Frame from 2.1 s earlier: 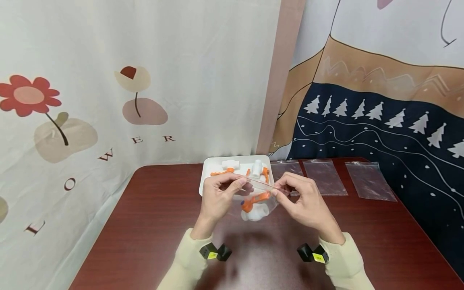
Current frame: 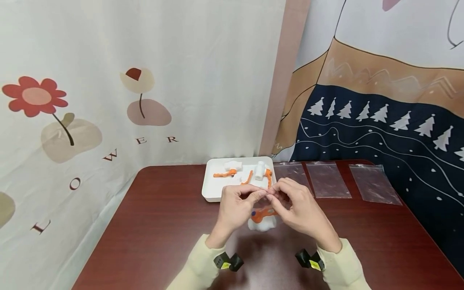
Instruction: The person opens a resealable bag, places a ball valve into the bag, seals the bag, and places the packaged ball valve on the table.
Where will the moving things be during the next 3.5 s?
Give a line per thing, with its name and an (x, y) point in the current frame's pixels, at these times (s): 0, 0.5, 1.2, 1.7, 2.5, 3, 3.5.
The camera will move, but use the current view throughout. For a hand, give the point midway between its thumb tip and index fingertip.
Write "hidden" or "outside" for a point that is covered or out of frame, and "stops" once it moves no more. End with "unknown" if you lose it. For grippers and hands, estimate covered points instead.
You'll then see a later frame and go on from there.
clear bag with packaged ball valve: (263, 216) (259, 209) (255, 203) (254, 202) (263, 201) (269, 200) (286, 201)
left hand: (261, 192) (253, 187) (242, 181) (242, 180) (247, 179) (245, 178) (229, 185)
right hand: (263, 199) (266, 198) (271, 199) (275, 197) (262, 194) (268, 190) (283, 187)

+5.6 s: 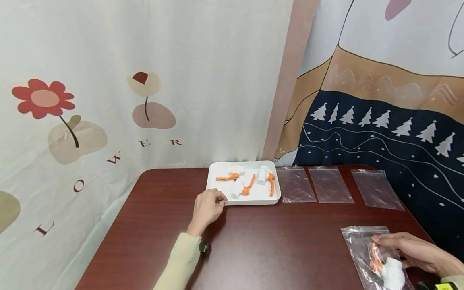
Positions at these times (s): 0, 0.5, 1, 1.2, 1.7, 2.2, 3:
clear resealable bag: (377, 189) (377, 189) (377, 189) (377, 189) (377, 189) (373, 188) (374, 199)

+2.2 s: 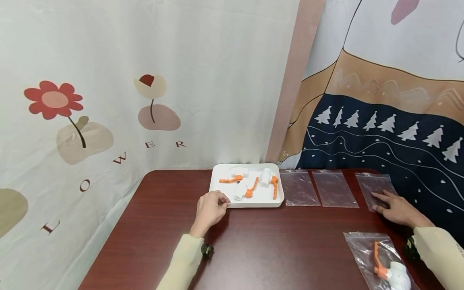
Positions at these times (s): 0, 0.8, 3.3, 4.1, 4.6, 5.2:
clear resealable bag: (378, 193) (379, 203) hidden (387, 204) (389, 200) (377, 192)
right hand: (370, 201) (370, 213) unknown

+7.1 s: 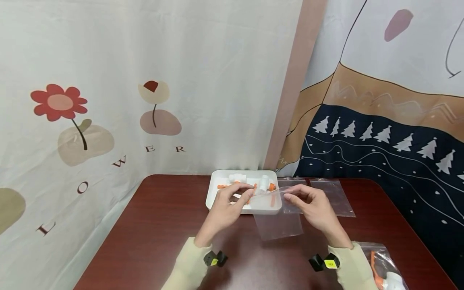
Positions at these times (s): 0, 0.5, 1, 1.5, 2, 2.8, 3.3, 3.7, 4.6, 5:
clear resealable bag: (278, 213) (273, 226) (272, 229) (267, 226) (261, 223) (263, 225) stops
left hand: (248, 192) (257, 208) (254, 216) (254, 216) (258, 216) (259, 218) (258, 217) (258, 216) (237, 223) (236, 222)
right hand: (279, 196) (266, 206) (263, 210) (266, 204) (257, 219) (257, 222) (258, 218) (260, 217) (275, 224) (272, 221)

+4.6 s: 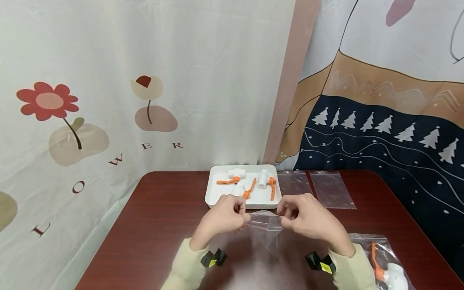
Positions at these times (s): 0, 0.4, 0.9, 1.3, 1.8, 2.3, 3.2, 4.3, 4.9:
clear resealable bag: (265, 224) (265, 223) (266, 224) (273, 218) (273, 218) (271, 218) stops
white ball valve with orange handle: (245, 191) (245, 191) (245, 191) (245, 191) (245, 191) (245, 191) (252, 188) (249, 183) (251, 180)
left hand: (236, 219) (235, 218) (235, 218) (236, 204) (236, 185) (240, 192) (241, 192) (241, 190) (242, 182)
right hand: (274, 219) (271, 216) (272, 216) (271, 201) (273, 202) (271, 202) stops

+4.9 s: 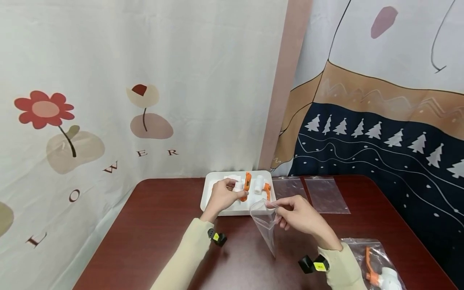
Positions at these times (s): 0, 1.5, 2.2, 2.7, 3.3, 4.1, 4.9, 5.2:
clear resealable bag: (265, 225) (263, 233) (264, 236) (269, 241) (275, 234) stops
white ball valve with orange handle: (244, 186) (246, 193) (259, 204) (262, 207) (262, 213) (261, 217) stops
left hand: (237, 188) (243, 193) (255, 203) (259, 207) (259, 214) (260, 218) (253, 212) (246, 212)

